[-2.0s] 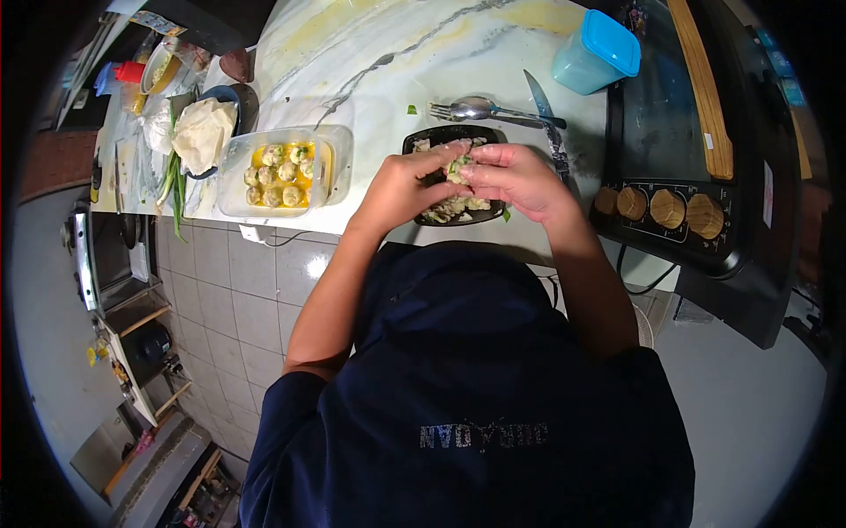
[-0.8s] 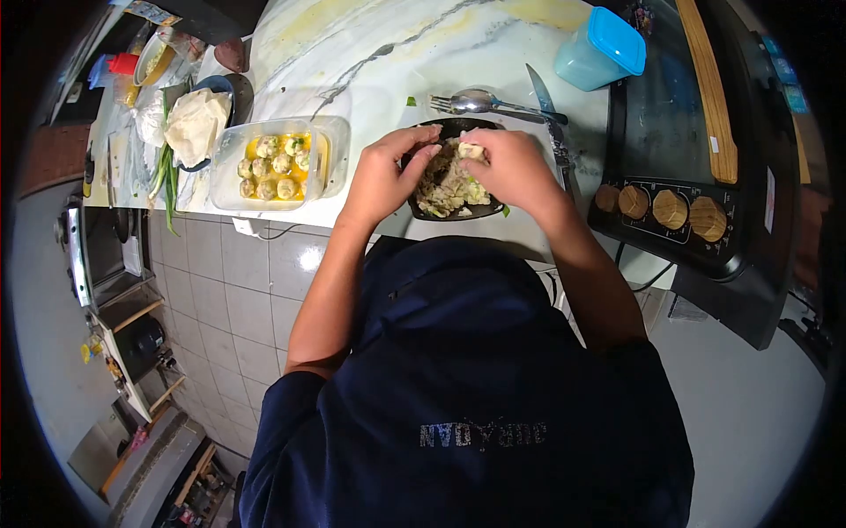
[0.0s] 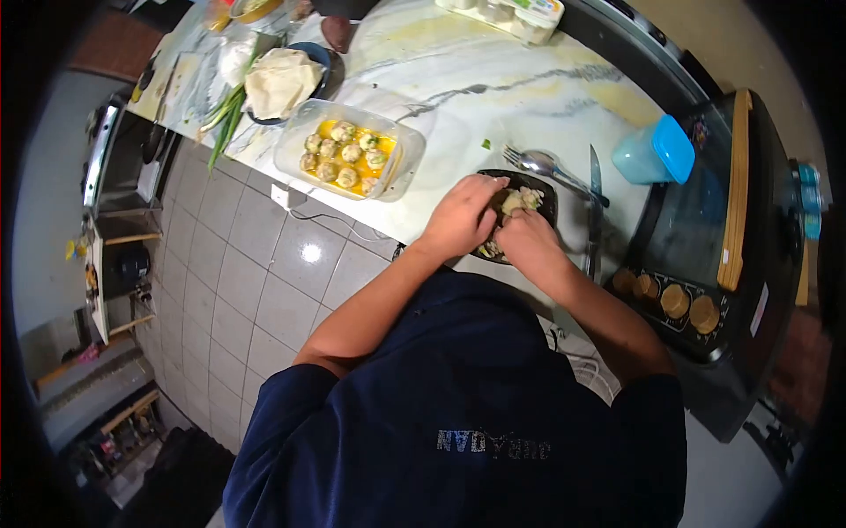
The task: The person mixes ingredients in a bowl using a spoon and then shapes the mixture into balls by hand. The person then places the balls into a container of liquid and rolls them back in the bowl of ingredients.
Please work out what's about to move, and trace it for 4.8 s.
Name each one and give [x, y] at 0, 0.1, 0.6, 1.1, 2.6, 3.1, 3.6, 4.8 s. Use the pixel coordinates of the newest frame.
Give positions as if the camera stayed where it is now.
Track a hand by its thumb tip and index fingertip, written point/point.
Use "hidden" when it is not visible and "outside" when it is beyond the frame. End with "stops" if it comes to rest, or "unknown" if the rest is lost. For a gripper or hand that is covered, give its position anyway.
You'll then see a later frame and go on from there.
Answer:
pale ball of mashed mixture with green flecks: hidden hidden hidden [494, 228] [536, 230] [539, 235] [537, 234] [535, 228]
left hand: [491, 211]/[504, 181] [490, 209]/[503, 177] [488, 214]/[504, 186] [491, 258]/[492, 212] [532, 240]/[537, 217] [531, 244]/[550, 221] [529, 247]/[535, 224] [522, 248]/[542, 210]
right hand: [506, 235]/[505, 235] [508, 234]/[509, 236] [503, 238]/[503, 237] [491, 229]/[490, 217] [552, 222]/[536, 212] [555, 228]/[540, 218] [542, 238]/[532, 228] [535, 231]/[522, 220]

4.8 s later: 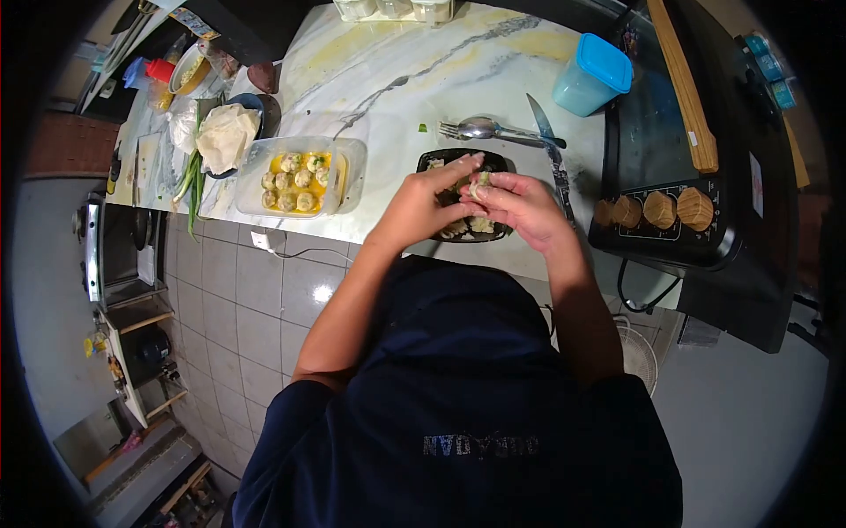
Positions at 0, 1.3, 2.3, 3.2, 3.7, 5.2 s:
pale ball of mashed mixture with green flecks: [480, 185] [463, 173] [473, 178] [473, 172] [483, 171] [475, 178]
left hand: [474, 208]/[479, 164] [470, 185]/[471, 156] [475, 190]/[476, 162] [478, 186]/[476, 155] [484, 190]/[484, 159] [476, 191]/[475, 161]
right hand: [481, 188]/[468, 183] [466, 166]/[457, 171] [486, 166]/[467, 169] [480, 167]/[466, 167] stops

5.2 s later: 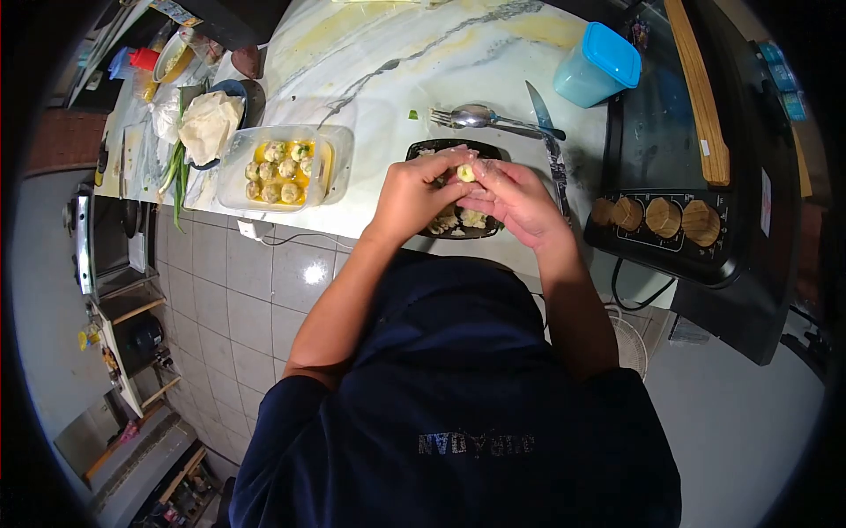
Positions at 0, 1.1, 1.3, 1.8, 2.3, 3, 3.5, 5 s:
pale ball of mashed mixture with green flecks: [467, 173] [472, 164] [468, 175] [463, 179] [452, 173] [281, 174] [293, 177] [300, 178]
left hand: [467, 187]/[468, 154] [462, 185]/[460, 149] [472, 193]/[473, 154] [465, 198]/[466, 164] [456, 190]/[450, 159] [290, 182]/[285, 164] [291, 187]/[287, 169] [421, 187]/[422, 159]
right hand: [472, 169]/[455, 171] [483, 158]/[462, 159] [475, 167]/[456, 171] [471, 167]/[454, 174] [466, 160]/[447, 167] [421, 149]/[409, 160] [454, 147]/[438, 150] [454, 187]/[456, 180]

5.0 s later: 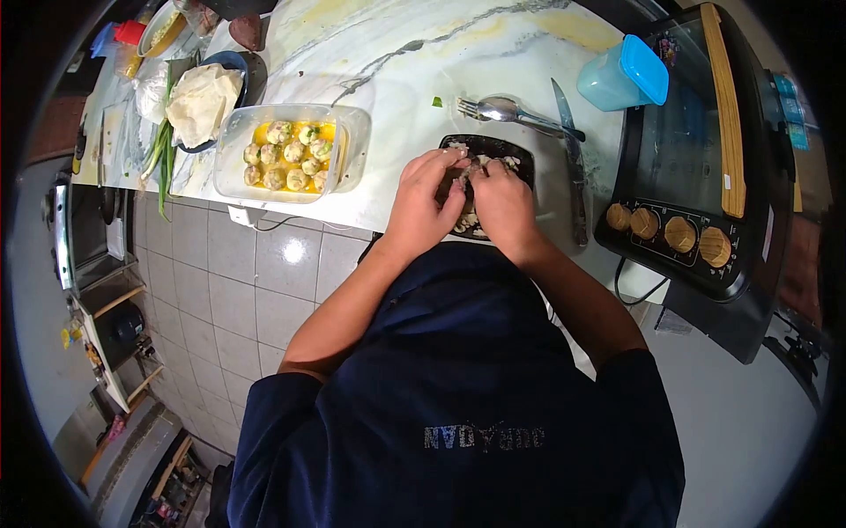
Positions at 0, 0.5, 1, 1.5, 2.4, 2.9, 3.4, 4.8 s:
pale ball of mashed mixture with green flecks: hidden [488, 188] [491, 184] [486, 175] [492, 183] [487, 178] [498, 169] [493, 187]
left hand: [455, 184]/[460, 155] [490, 207]/[498, 165] [486, 204]/[494, 155] [488, 192]/[490, 157] [485, 196]/[495, 166] [487, 189]/[496, 157] [491, 186]/[499, 148] [494, 199]/[506, 162]
right hand: [482, 184]/[483, 177] [500, 178]/[485, 168] [490, 195]/[480, 188] [503, 171]/[484, 163] [508, 167]/[484, 168] [508, 169]/[483, 166] [497, 175]/[483, 160] [505, 187]/[487, 182]

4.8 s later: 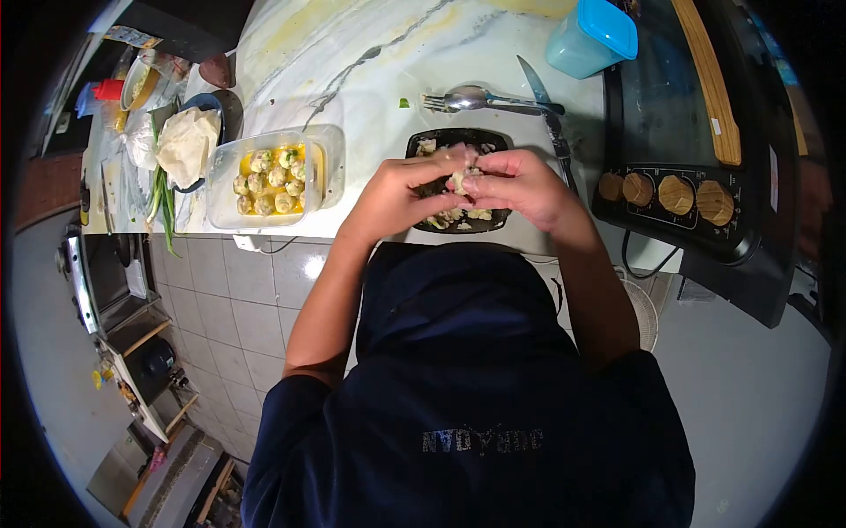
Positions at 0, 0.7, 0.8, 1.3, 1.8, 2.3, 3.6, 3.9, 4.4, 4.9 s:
pale ball of mashed mixture with green flecks: [460, 178] [457, 161] [459, 161] [463, 166] [460, 172] [497, 147] [519, 144] [491, 152] [470, 150] [464, 154]
left hand: [461, 190]/[465, 151] [461, 182]/[464, 146] [459, 178]/[458, 138] [461, 185]/[463, 147] [465, 187]/[469, 146] [454, 167]/[450, 136] [486, 183]/[473, 158] [465, 164]/[464, 155] [455, 161]/[437, 147] [454, 164]/[443, 146]
right hand: [472, 176]/[456, 174] [469, 159]/[451, 160] [472, 160]/[453, 158] [469, 164]/[451, 165] [470, 161]/[451, 162] [505, 135]/[486, 134] [536, 134]/[511, 128] [513, 141]/[490, 132] [476, 150]/[462, 139] [481, 144]/[459, 143]

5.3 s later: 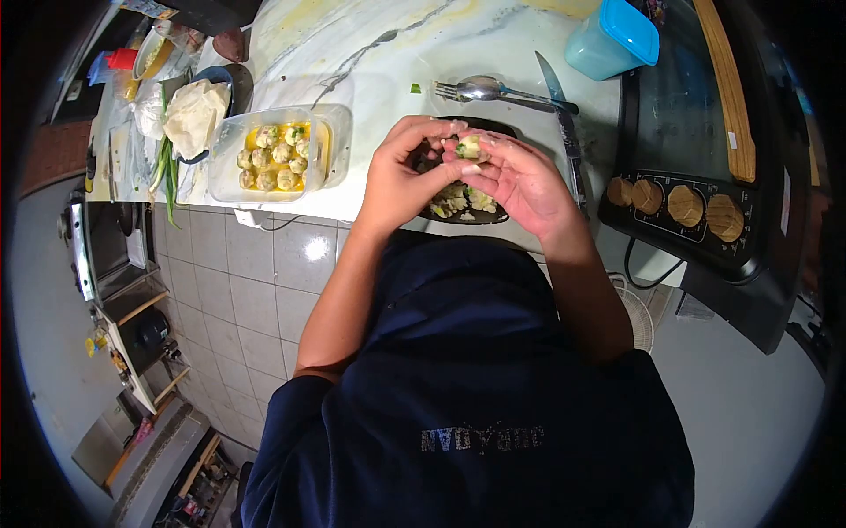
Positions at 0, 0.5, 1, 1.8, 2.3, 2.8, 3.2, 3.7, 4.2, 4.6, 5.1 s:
pale ball of mashed mixture with green flecks: [468, 148] [461, 149] [457, 153] [463, 143] [469, 155] [464, 163] [465, 169] [462, 160] [450, 160] [317, 149] [254, 161]
left hand: [459, 161]/[454, 131] [464, 159]/[460, 131] [466, 166]/[461, 127] [469, 159]/[463, 124] [482, 175]/[481, 134] [468, 176]/[471, 137] [472, 184]/[475, 140] [470, 183]/[470, 146] [459, 179]/[450, 138] [338, 156]/[318, 136] [267, 167]/[255, 153]
right hand: [488, 138]/[461, 135] [479, 137]/[457, 139] [470, 140]/[449, 148] [478, 134]/[457, 135] [474, 149]/[456, 148] [467, 162]/[453, 159] [469, 164]/[455, 166] [465, 155]/[451, 155] [462, 157]/[444, 153] [457, 145]/[440, 143] [474, 129]/[456, 127]

